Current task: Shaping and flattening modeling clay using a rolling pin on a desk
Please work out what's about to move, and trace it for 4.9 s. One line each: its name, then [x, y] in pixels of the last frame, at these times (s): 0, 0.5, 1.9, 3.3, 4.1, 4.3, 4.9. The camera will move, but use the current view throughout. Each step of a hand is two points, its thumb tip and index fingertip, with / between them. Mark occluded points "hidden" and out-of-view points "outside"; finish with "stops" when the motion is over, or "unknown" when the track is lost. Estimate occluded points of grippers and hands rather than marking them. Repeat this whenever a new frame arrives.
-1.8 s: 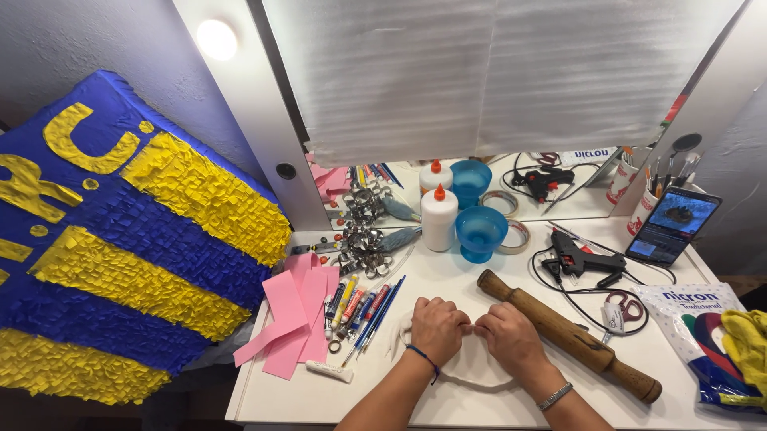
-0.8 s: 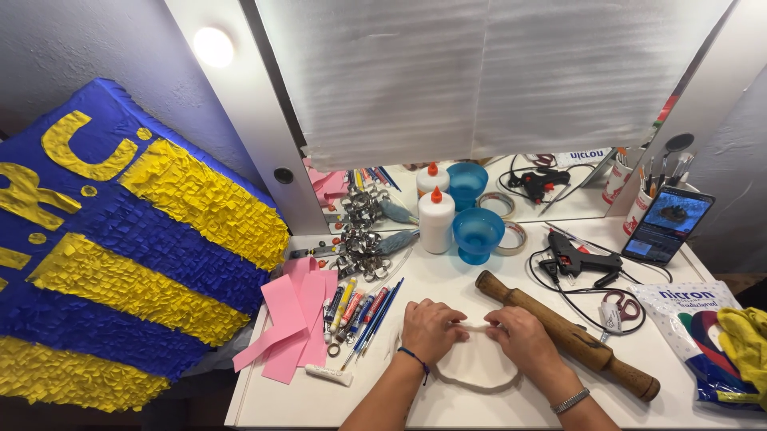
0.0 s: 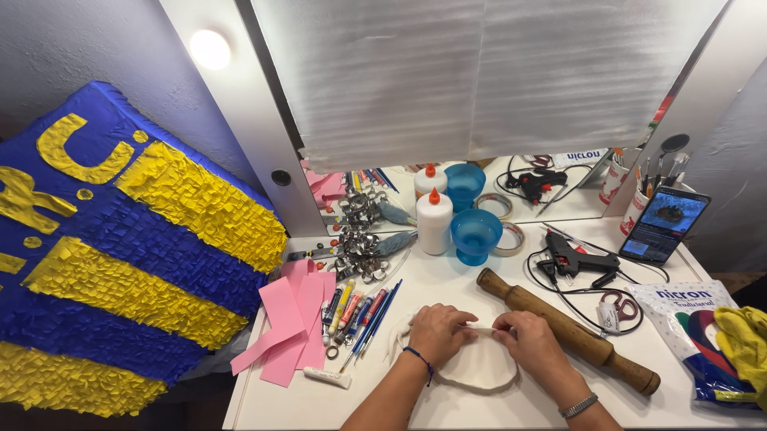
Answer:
left hand: [477, 331]/[474, 321] [467, 328]/[463, 327] [474, 327]/[469, 326] [462, 333]/[457, 330] [458, 333]/[456, 335] stops
right hand: [496, 335]/[495, 332] [495, 333]/[492, 328] [485, 330]/[491, 335] [460, 335]/[464, 329] [468, 329]/[469, 333] stops

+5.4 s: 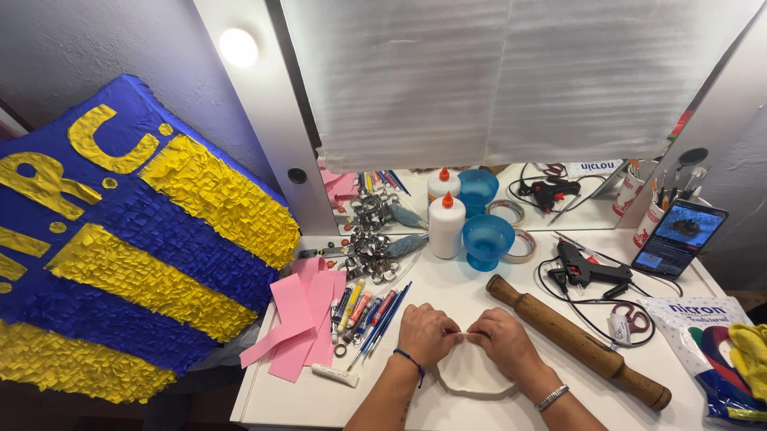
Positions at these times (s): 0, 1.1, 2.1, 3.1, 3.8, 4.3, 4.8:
left hand: [462, 336]/[457, 334] [478, 335]/[475, 333] [459, 322]/[459, 326] [465, 327]/[464, 325] [464, 329]/[465, 328] [472, 325]/[469, 325] [472, 327]/[471, 327]
right hand: [466, 336]/[470, 333] [509, 356]/[515, 347] [469, 321]/[472, 321] [486, 330]/[488, 324] [496, 336]/[499, 339] [482, 328]/[485, 329] [477, 327]/[480, 328]

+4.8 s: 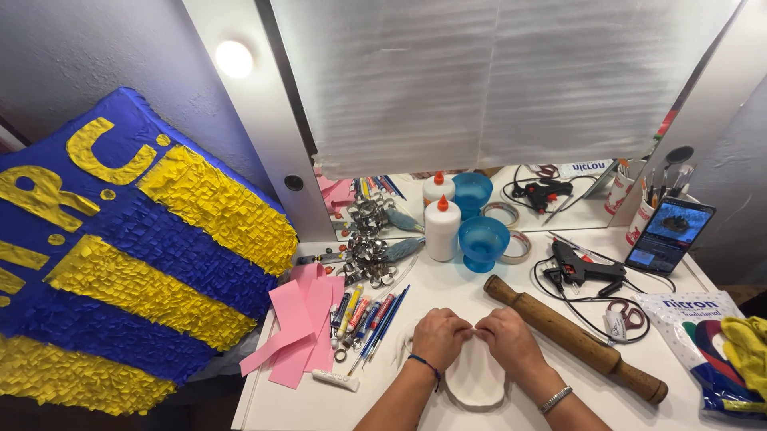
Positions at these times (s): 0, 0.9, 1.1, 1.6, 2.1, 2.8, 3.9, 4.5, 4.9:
white modeling clay dish: [475, 372] [474, 373] [475, 371] [485, 362] [480, 362] [482, 361] [485, 357] [479, 358] [485, 355]
left hand: [470, 329]/[469, 329] [476, 327]/[469, 328] [467, 317]/[465, 321] [467, 326]/[456, 325] [463, 318]/[460, 320] [468, 318]/[466, 318] [469, 319]/[469, 318] [461, 316]/[461, 321] [459, 306]/[455, 317]
right hand: [475, 330]/[478, 330] [483, 331]/[489, 338] [505, 331]/[506, 338] [495, 322]/[496, 328] [473, 316]/[480, 321] [477, 316]/[477, 319] [495, 328]/[494, 329] [469, 316]/[471, 316] [505, 322]/[502, 322]

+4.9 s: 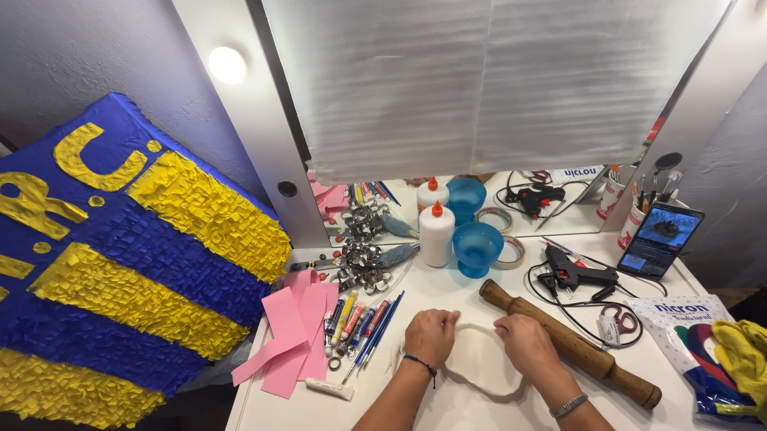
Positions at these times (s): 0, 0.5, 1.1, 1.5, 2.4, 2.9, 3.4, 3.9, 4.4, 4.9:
left hand: [454, 312]/[450, 323] [457, 328]/[452, 329] [460, 330]/[458, 331] [466, 331]/[464, 322] [469, 331]/[467, 332] [469, 333]/[461, 333] [471, 333]/[470, 329] [461, 316]/[460, 320] [447, 304]/[445, 309] [447, 302]/[446, 308]
right hand: [500, 328]/[497, 328] [484, 328]/[484, 327] [492, 333]/[492, 334] [484, 334]/[484, 320] [475, 332]/[477, 333] [465, 335]/[470, 335] [476, 338]/[482, 335] [514, 293]/[519, 276] [475, 245]/[481, 241] [486, 231]/[492, 237]

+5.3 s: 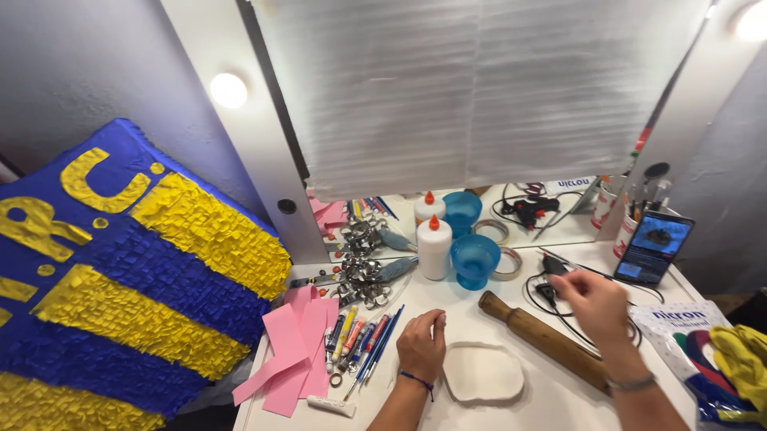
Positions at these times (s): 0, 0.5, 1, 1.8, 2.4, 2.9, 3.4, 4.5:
left hand: [441, 317]/[442, 312] [456, 328]/[457, 326] [461, 344]/[460, 341] [457, 345]/[452, 318] [454, 347]/[454, 318] [465, 346]/[458, 319] [466, 349]/[465, 327] [469, 342]/[463, 343]
right hand: [552, 278]/[557, 287] [603, 344]/[598, 337] [467, 343]/[471, 341] [477, 345]/[481, 342] [495, 349]/[497, 350] [493, 349]/[495, 350] [494, 353]/[498, 354] [479, 342]/[477, 335]

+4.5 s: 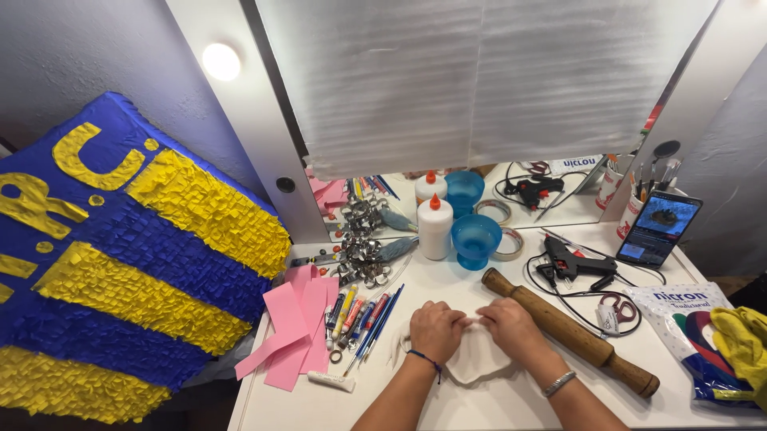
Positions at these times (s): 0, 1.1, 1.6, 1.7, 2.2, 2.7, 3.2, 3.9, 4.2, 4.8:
white modeling clay dish: [477, 354] [476, 355] [478, 355] [479, 355] [476, 354] [472, 352] [461, 343] [475, 351] stops
left hand: [469, 317]/[463, 318] [470, 322]/[464, 321] [470, 320]/[467, 321] [468, 318]/[465, 319] [467, 321]/[465, 323] [449, 298]/[454, 313] [452, 297]/[458, 322] [452, 296]/[458, 324] [454, 297]/[460, 318] [461, 320]/[462, 322]
right hand: [479, 318]/[477, 311] [478, 322]/[480, 319] [481, 323]/[485, 321] [495, 321]/[495, 321] [490, 324]/[495, 325] [486, 324]/[491, 321] [461, 343]/[478, 320] [502, 346]/[498, 330] [484, 364]/[473, 359] [501, 332]/[505, 329]

